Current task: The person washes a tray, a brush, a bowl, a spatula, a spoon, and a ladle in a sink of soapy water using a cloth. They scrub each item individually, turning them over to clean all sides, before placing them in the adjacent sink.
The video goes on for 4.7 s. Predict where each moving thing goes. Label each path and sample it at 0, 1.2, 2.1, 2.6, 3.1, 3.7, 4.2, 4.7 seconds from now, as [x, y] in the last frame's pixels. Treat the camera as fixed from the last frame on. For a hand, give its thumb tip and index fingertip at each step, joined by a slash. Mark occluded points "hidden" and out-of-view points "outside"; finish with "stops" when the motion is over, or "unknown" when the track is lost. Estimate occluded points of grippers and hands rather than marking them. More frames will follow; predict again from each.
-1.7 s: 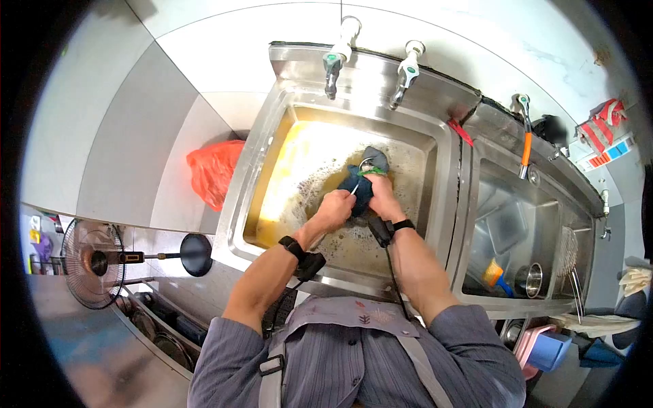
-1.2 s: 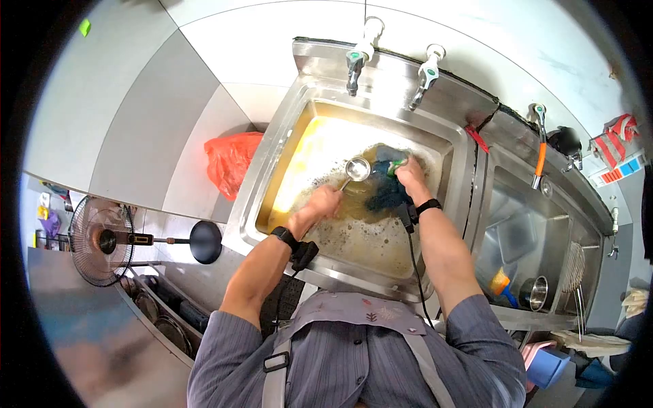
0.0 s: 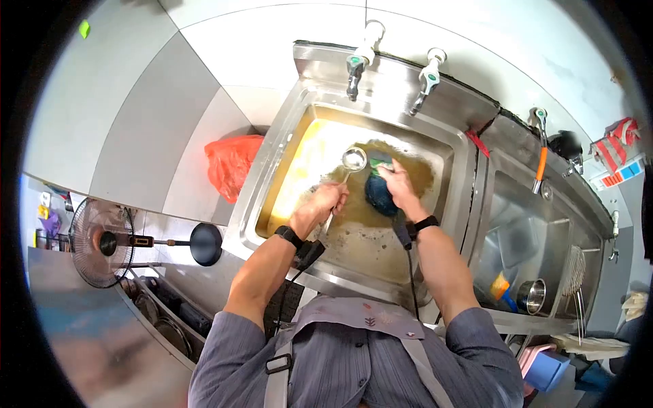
small steel ladle: [347, 175] [346, 172] [366, 168] [349, 175] [347, 187] [347, 173] stops
dark blue-grey cloth: [380, 190] [366, 213] stops
green scouring pad: [385, 167] [382, 179] hidden hidden [390, 192] [359, 178] stops
left hand: [346, 184]/[346, 193] [342, 185]/[346, 192] [342, 183]/[343, 183] [326, 148]/[334, 150] [314, 153]/[322, 154] [342, 160]/[349, 162] [341, 163]/[349, 164] [338, 160]/[345, 161]
right hand: [378, 165]/[389, 156] [379, 180]/[385, 178] [369, 174]/[363, 171] [356, 176]/[350, 180] [388, 168]/[389, 171] [360, 171]/[364, 154] [359, 182]/[365, 164] [353, 179]/[360, 164]

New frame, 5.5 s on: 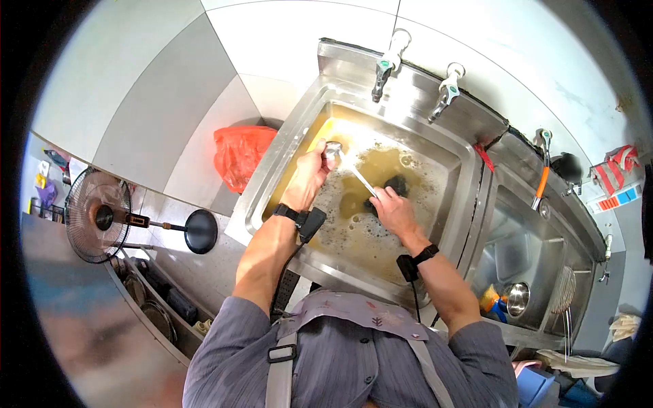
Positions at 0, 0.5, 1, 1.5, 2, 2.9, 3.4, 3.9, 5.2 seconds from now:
small steel ladle: [353, 170] [395, 193] [379, 152] [390, 152] [481, 202] [499, 239] [508, 260] stops
dark blue-grey cloth: [390, 191] [390, 191] [390, 191] [390, 191] [390, 191] [394, 208] [407, 194] [407, 194] [380, 209]
green scouring pad: [406, 198] [434, 219] stops
left hand: [324, 137]/[328, 141] [350, 160]/[349, 161] [369, 173]/[369, 171] [388, 187]/[391, 180] [392, 205]/[388, 192] [349, 227]/[346, 224] [349, 241]/[345, 235] [350, 251]/[347, 247] [339, 206]/[341, 194]
right hand: [374, 197]/[378, 189] [392, 197]/[395, 203] [388, 192]/[388, 195] [368, 223]/[367, 230] [453, 192]/[445, 193] [386, 217]/[387, 200] [379, 222]/[386, 200] [391, 241]/[391, 237] [366, 227]/[364, 215]

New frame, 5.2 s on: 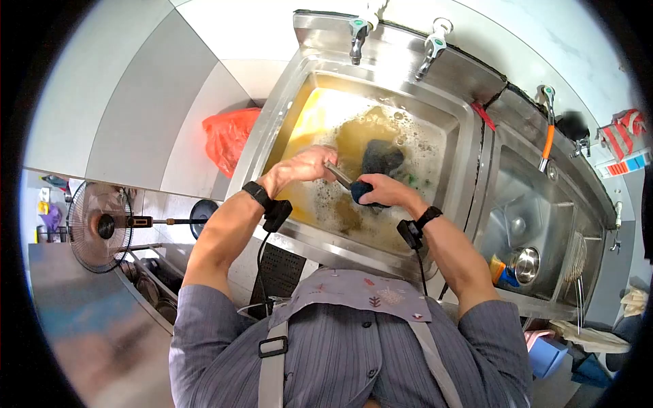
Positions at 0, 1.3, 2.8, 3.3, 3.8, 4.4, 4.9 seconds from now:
dark blue-grey cloth: [373, 177] [389, 157] [379, 148] [389, 150] [367, 157] [376, 155] [371, 163]
metal tongs: [340, 175] [363, 161] [350, 140] [367, 148] [353, 131] [356, 149] [345, 157]
left hand: [331, 178]/[332, 165] [344, 178]/[331, 180] [334, 159]/[333, 163] [357, 172]/[358, 175] [349, 151]/[346, 157] [334, 154]/[328, 149] [328, 157]/[323, 156]
right hand: [362, 198]/[359, 186] [392, 134]/[396, 139] [390, 129]/[383, 128] [399, 121]/[394, 123] [361, 136]/[359, 140] [388, 141]/[401, 136] [384, 159]/[391, 148]

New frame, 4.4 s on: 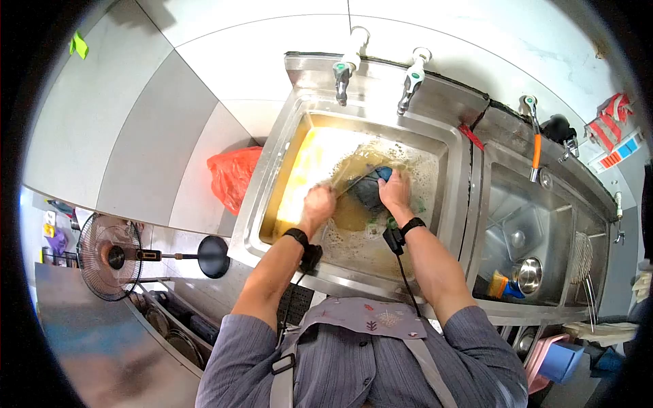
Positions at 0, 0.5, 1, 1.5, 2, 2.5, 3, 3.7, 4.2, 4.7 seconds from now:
metal tongs: [352, 184] [343, 192] [342, 173] [345, 190] [427, 187] [518, 250] hidden hidden hidden hidden
left hand: [332, 190]/[326, 185] [327, 192]/[322, 191] [325, 170]/[324, 170] [333, 177]/[333, 166] [319, 154]/[312, 151] [323, 174]/[320, 171] [320, 184]/[310, 173] [303, 210]/[302, 204] [306, 247]/[304, 243] [301, 245]/[298, 242]
right hand: [382, 173]/[394, 167] [379, 191]/[385, 180] [373, 183]/[373, 148] [369, 202]/[375, 175] [416, 208]/[417, 204] [523, 211]/[505, 213] [395, 201]/[414, 177] [389, 217]/[393, 207] [389, 216]/[394, 213] [389, 213]/[390, 208]

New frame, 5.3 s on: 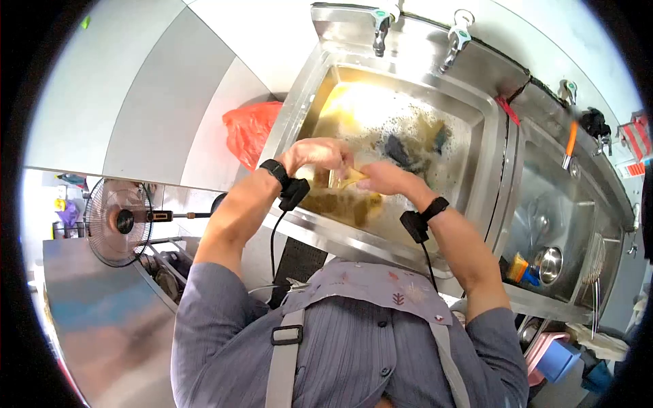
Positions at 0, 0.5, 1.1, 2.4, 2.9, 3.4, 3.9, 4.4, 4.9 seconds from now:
dark blue-grey cloth: [400, 151] [400, 151] [400, 144] [403, 161] [398, 153] [400, 154] [403, 154] [385, 137] [404, 155]
wooden-handled brush with red tip: [347, 178] [369, 145] [370, 163] [389, 158] [385, 154] [385, 148] [382, 149] [376, 147] [389, 149]
left hand: [343, 176]/[346, 166] [374, 132]/[376, 138] [382, 163]/[381, 161] [383, 164]/[376, 156] [375, 156]/[372, 152] [397, 155]/[390, 160] [385, 137]/[391, 159] [376, 121]/[396, 145] [389, 138]/[393, 157]
right hand: [359, 182]/[367, 175] [361, 162]/[363, 158] [397, 142]/[401, 137] [400, 135]/[406, 136] [389, 140]/[391, 133] [398, 127]/[400, 128] [404, 125]/[409, 130] [385, 135]/[389, 124] [417, 123]/[406, 128]

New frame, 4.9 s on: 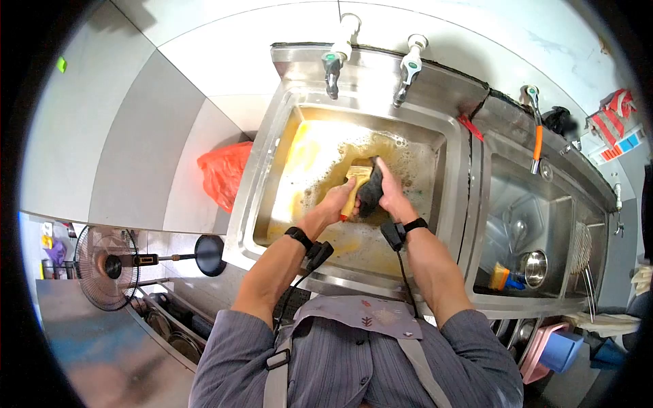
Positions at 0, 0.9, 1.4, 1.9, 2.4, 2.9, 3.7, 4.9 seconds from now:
dark blue-grey cloth: [370, 189] [364, 188] [372, 201] [378, 185] [386, 184] [368, 206] [382, 175] [397, 188]
wooden-handled brush with red tip: [355, 186] [342, 169] [346, 171] [325, 174] [335, 170] [345, 172] [327, 171] [344, 184]
left hand: [354, 174]/[359, 193] [347, 165]/[352, 171] [355, 175]/[353, 167] [323, 167]/[325, 167] [339, 169]/[343, 172] [346, 174]/[344, 175] [322, 169]/[322, 170] [343, 173]/[345, 171]
right hand: [380, 156]/[370, 161] [354, 190]/[359, 178] [358, 195]/[360, 185] [369, 165]/[379, 164] [344, 189]/[350, 161] [353, 192]/[355, 182] [381, 175]/[386, 166] [361, 202]/[366, 187]

